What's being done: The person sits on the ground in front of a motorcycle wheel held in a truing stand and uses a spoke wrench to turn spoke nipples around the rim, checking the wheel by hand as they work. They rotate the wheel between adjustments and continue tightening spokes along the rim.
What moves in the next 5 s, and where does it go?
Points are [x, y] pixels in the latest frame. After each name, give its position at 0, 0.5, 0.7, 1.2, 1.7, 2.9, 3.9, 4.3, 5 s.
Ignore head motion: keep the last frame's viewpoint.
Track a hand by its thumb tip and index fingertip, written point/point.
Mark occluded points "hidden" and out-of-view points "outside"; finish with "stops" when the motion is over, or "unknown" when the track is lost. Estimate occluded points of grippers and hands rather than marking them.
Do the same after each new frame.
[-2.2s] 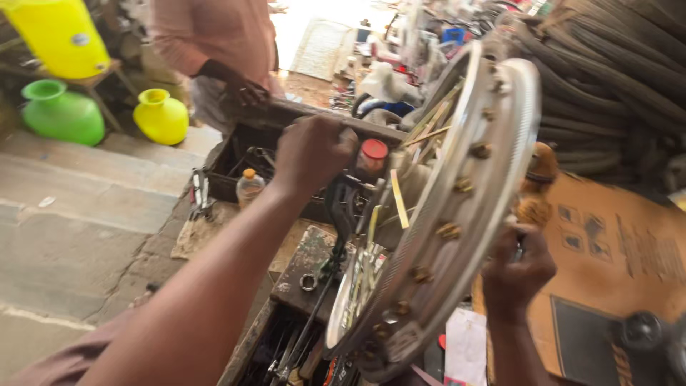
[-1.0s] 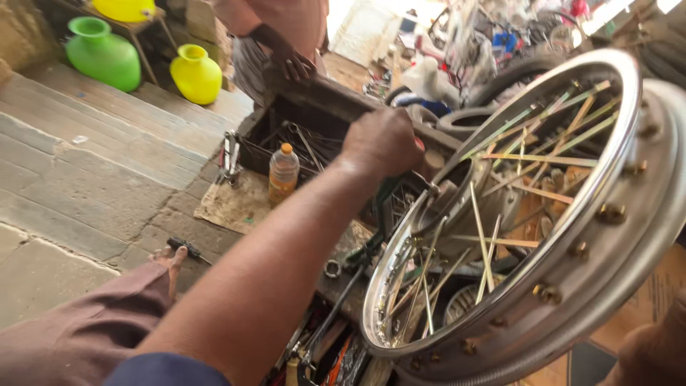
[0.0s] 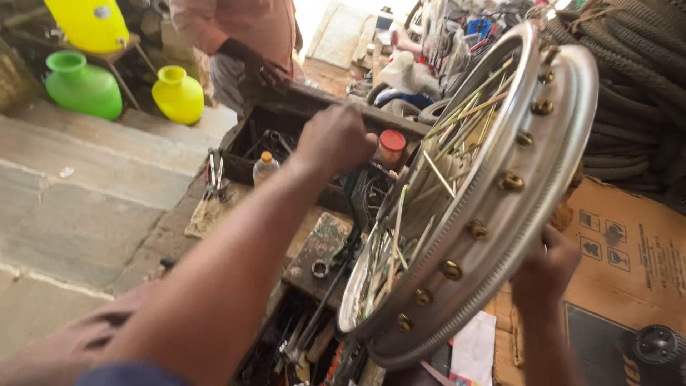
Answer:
chrome spoked motorcycle wheel: [466, 195] [459, 202] [457, 206] [461, 207] [454, 211] [449, 210] [448, 214] [437, 217] [428, 211]
left hand: [377, 131]/[361, 130] [381, 147]/[359, 133] [380, 144]/[358, 140] [377, 144]/[355, 137] [376, 132]/[361, 144] [376, 136]/[362, 142] [377, 140]/[355, 150] [373, 141]/[357, 147] [371, 142]/[355, 154]
right hand: [533, 221]/[522, 220] [533, 232]/[516, 239] [529, 229]/[518, 244] [513, 235]/[506, 240] [516, 236]/[510, 243] [527, 235]/[514, 247] [524, 243]/[515, 250] [521, 244]/[512, 252] [520, 236]/[507, 255]

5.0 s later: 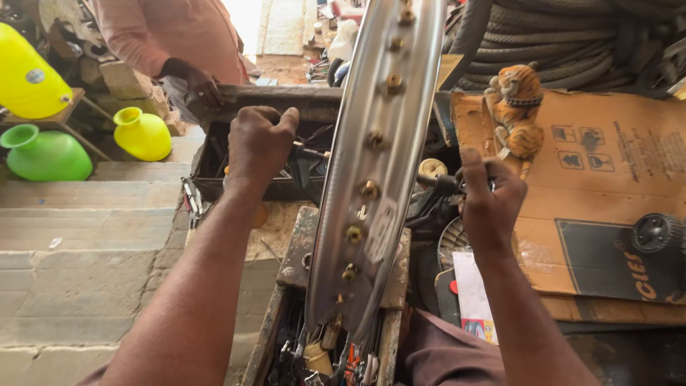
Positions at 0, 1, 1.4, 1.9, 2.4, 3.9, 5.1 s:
chrome spoked motorcycle wheel: [375, 161] [389, 166] [393, 163] [395, 162] [396, 160] [376, 196] [340, 188]
left hand: [295, 109]/[287, 126] [299, 116]/[285, 129] [292, 109]/[284, 116] [291, 114]/[287, 123] [293, 110]/[282, 115] [300, 335]/[308, 309] [312, 334]/[305, 328]
right hand: [473, 156]/[468, 180] [476, 167]/[470, 180] [476, 151]/[474, 168] [408, 211]/[413, 189] [411, 210]/[421, 177] [404, 191]/[415, 188] [451, 177]/[474, 168]

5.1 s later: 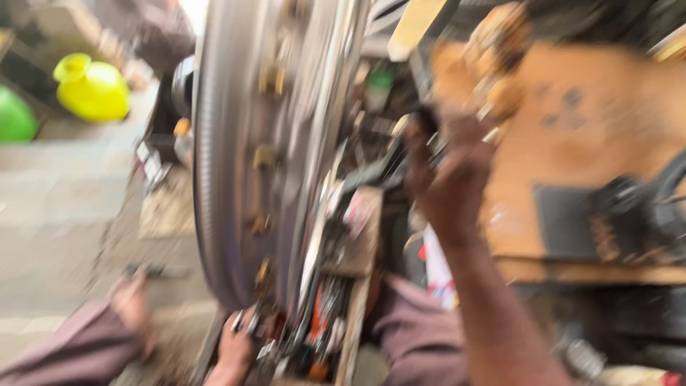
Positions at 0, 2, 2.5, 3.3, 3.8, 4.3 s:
chrome spoked motorcycle wheel: [281, 139] hidden [251, 144] [293, 112] [297, 108] [333, 89]
left hand: [272, 302]/[266, 296] [265, 333]/[262, 330] [235, 302]/[233, 303] [160, 270]/[160, 268] [136, 276]/[137, 272] [177, 342]/[186, 329]

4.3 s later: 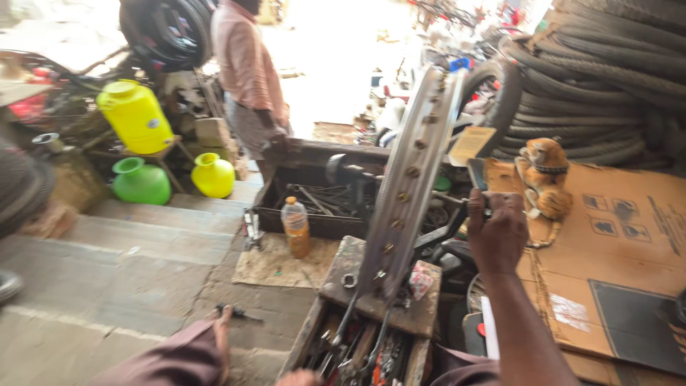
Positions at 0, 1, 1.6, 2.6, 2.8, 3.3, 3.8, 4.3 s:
chrome spoked motorcycle wheel: [413, 182] [287, 267] stops
left hand: [283, 345]/[288, 339] outside [304, 346]/[301, 337] [338, 376]/[337, 372] outside/[339, 385] [334, 384]/[334, 383] outside outside
right hand: [474, 192]/[488, 195] [440, 334]/[449, 326] [472, 354]/[482, 346] [465, 356]/[478, 342] [470, 360]/[482, 348] [466, 361]/[481, 348] [460, 350]/[476, 339] [461, 348]/[475, 338]

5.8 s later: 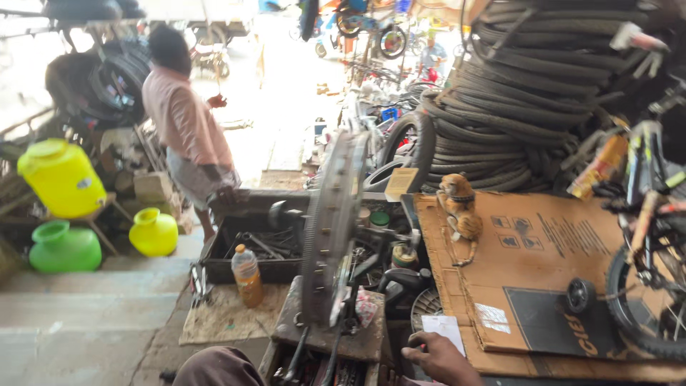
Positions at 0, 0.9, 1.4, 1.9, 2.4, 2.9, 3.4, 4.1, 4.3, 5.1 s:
chrome spoked motorcycle wheel: [334, 227] [334, 227] [334, 227] [328, 223] [312, 225] [305, 226] [312, 226] [310, 226] stops
small metal spoke wrench: hidden hidden hidden [374, 304] [356, 290] [359, 293] [358, 296] [357, 296] [355, 297] [337, 307]
right hand: [395, 349]/[405, 336] [351, 347]/[356, 342] [345, 350]/[347, 346] [380, 295]/[379, 292] [351, 289]/[352, 291] [356, 294]/[358, 295] [354, 298]/[356, 301] [353, 299]/[356, 301] [352, 300]/[356, 305] [338, 308]/[337, 301]

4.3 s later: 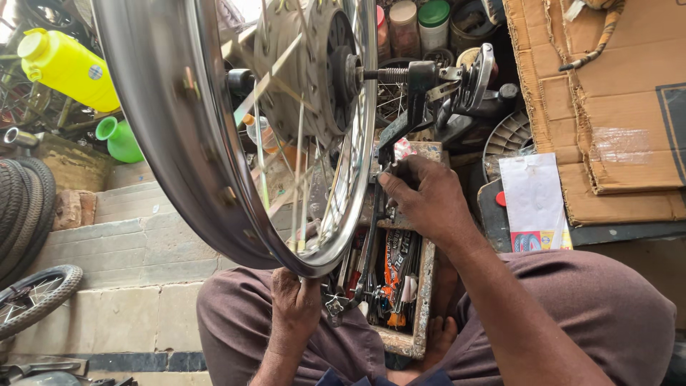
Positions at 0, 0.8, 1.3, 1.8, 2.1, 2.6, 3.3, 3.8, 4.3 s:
chrome spoked motorcycle wheel: [252, 91] [256, 90] [246, 85] [253, 89] [301, 76] [329, 70] [344, 41] [310, 59] [285, 66]
small metal spoke wrench: [389, 170] [353, 206] [360, 204] [370, 193] [386, 158] [438, 109] [306, 104] [392, 175] [387, 176]
left hand: [313, 255]/[324, 234] [309, 259]/[313, 239] [308, 265]/[308, 233] [312, 221]/[324, 211] [327, 211]/[339, 198] [350, 200]/[354, 189] [350, 190]/[353, 197] [337, 211]/[342, 198] [316, 221]/[327, 205]
right hand: [382, 177]/[393, 180] [354, 209]/[352, 194] [363, 193]/[357, 189] [369, 193]/[379, 164] [385, 176]/[382, 167] [443, 124]/[449, 106] [353, 125]/[365, 101] [398, 183]/[407, 175] [381, 185]/[383, 184]

